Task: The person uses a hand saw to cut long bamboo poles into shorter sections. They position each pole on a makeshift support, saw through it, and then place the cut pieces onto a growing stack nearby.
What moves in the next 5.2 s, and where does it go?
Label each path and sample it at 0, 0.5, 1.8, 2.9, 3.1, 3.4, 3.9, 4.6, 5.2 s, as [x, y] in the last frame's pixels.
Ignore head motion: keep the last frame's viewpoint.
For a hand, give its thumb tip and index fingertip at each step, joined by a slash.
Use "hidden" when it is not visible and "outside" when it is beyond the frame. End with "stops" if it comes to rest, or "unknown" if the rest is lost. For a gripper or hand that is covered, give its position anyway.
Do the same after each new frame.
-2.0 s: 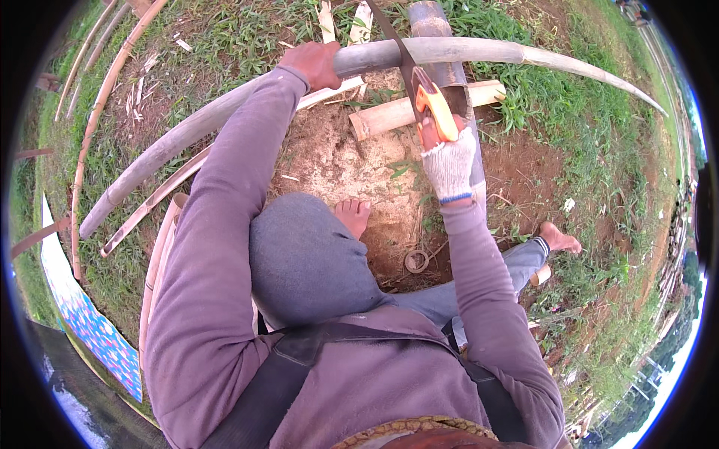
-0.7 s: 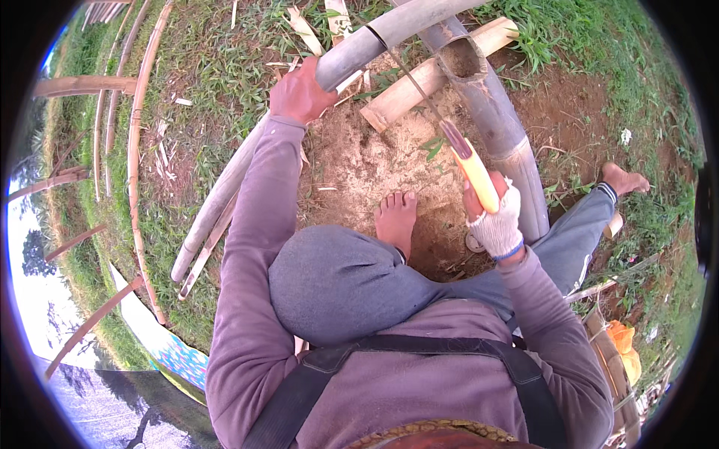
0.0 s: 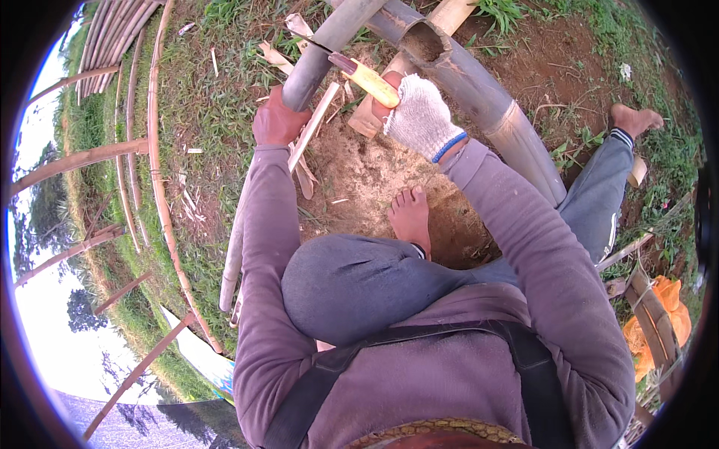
hand saw with orange handle: [343, 63] [375, 77] [419, 151] stops
long bamboo pole: [346, 22] outside outside outside outside outside outside [272, 121] [303, 122]
short grey bamboo section: hidden [261, 177] [271, 302] [307, 343] [307, 343] [307, 343] [307, 343] [307, 343] hidden
left hand: [307, 110]/[284, 92] [317, 120]/[294, 98] [281, 309]/[257, 297] [305, 361]/[281, 344] [267, 275]/[245, 254] [341, 62]/[309, 22] [337, 126]/[312, 81] [195, 333]/[181, 318] [275, 185]/[275, 182]
right hand: [385, 114]/[393, 99] [404, 113]/[413, 103] [288, 215]/[295, 156] [498, 167]/[499, 152] [497, 197]/[499, 185] [492, 206]/[496, 195] [477, 137]/[474, 126] [318, 51]/[314, 59] [295, 136]/[307, 138]

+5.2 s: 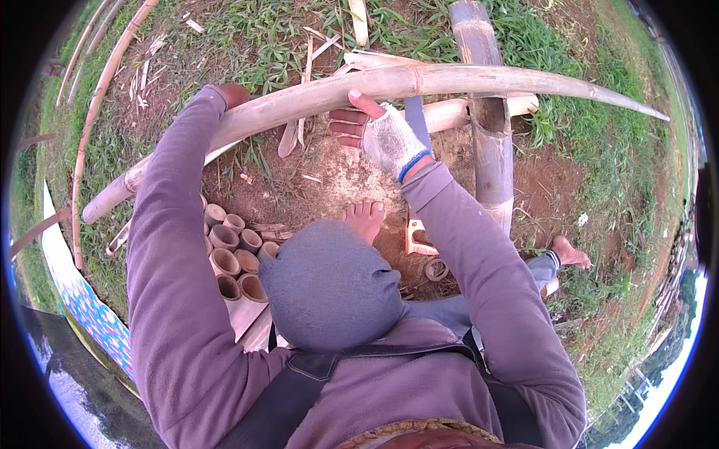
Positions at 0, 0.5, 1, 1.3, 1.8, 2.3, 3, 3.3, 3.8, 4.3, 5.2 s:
hand saw with orange handle: [418, 168] [418, 168] [418, 168] [418, 168] [418, 168] [418, 168] [420, 199] [527, 273] [546, 163] [543, 155] [539, 130]
long bamboo pole: [365, 86] [340, 123] [329, 143] [346, 136] [294, 148] [387, 124] [466, 110] stops
thin split bamboo strip: [222, 152] [265, 115] [187, 95] [194, 122] [244, 178] [297, 151] [388, 119] [386, 116] [391, 121] [395, 124] [288, 52]
left hand: [244, 115]/[243, 112] [255, 131]/[249, 104] [229, 58]/[231, 48] [325, 100]/[329, 85] [379, 172]/[360, 147] [381, 143]/[376, 106] [340, 140]/[353, 95] [332, 135]/[341, 90] [334, 136]/[344, 90] [333, 136]/[346, 92] [258, 73]/[242, 51]
right hand: [348, 93]/[341, 100] [400, 134]/[407, 93] [393, 130]/[414, 82] [438, 110]/[447, 83] [455, 141]/[457, 119] [451, 124]/[459, 93] [435, 278]/[440, 268] [548, 327]/[546, 314] [559, 221]/[556, 216] [558, 213]/[556, 206] [555, 185]/[547, 186]

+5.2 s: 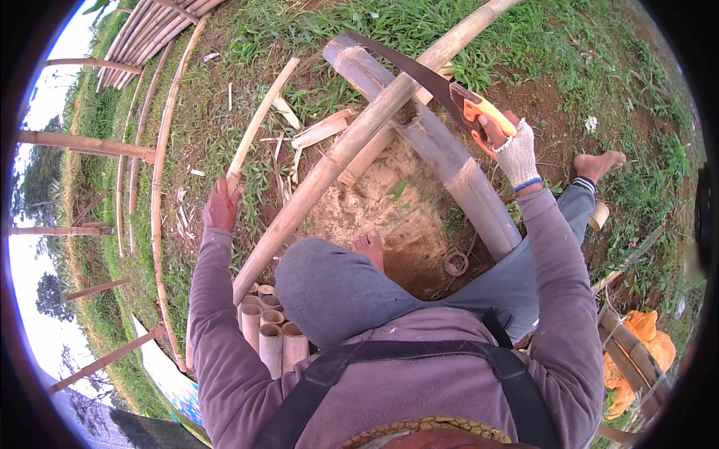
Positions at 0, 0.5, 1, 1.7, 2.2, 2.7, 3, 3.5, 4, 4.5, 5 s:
hand saw with orange handle: [438, 88] [429, 93] [352, 139] [400, 143] [403, 159] [381, 177] [378, 177] [387, 187] [370, 175] [350, 154] [368, 170]
long bamboo pole: [362, 132] [360, 132] [315, 151] [344, 147] stops
thin split bamboo strip: [233, 177] [247, 237] stops
left hand: [241, 191]/[225, 182] [325, 197]/[310, 167] [273, 233]/[261, 205] [334, 184]/[325, 153] [343, 187]/[331, 157] [337, 178]/[327, 159] stops
right hand: [478, 119]/[481, 124] [476, 123]/[481, 133] [404, 167]/[416, 158] [459, 182]/[460, 166] [459, 198]/[464, 180] [439, 209]/[445, 185] [439, 209]/[443, 186] [444, 219]/[450, 194] [428, 209]/[432, 183] [396, 179]/[403, 156] [424, 199]/[435, 198]

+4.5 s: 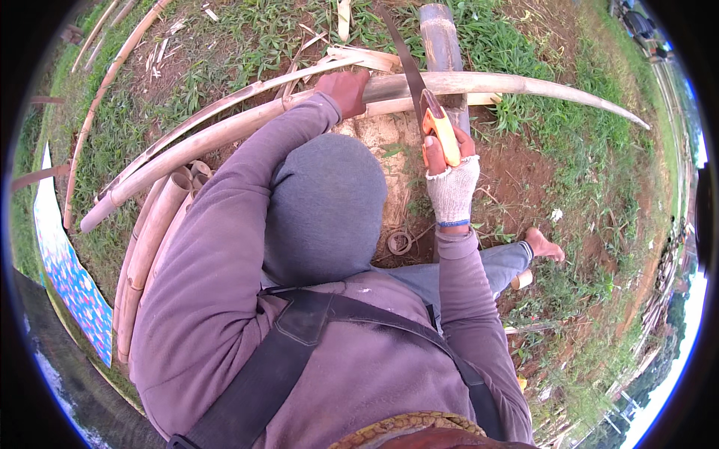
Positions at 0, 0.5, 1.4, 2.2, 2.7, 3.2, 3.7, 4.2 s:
hand saw with orange handle: [420, 95] [427, 119] [438, 136] [423, 85] [426, 96] [426, 98] [428, 119] [429, 123]
long bamboo pole: [380, 86] [382, 87] [375, 54] stops
left hand: [358, 101]/[358, 83] [359, 102]/[357, 81] [354, 67]/[353, 51] [357, 73]/[357, 54] stops
right hand: [429, 142]/[443, 130] [440, 174]/[446, 179] [462, 204]/[466, 185] [439, 128]/[444, 117] [439, 141]/[443, 131] [437, 148]/[444, 135] [441, 176]/[445, 161] [441, 176]/[445, 161]

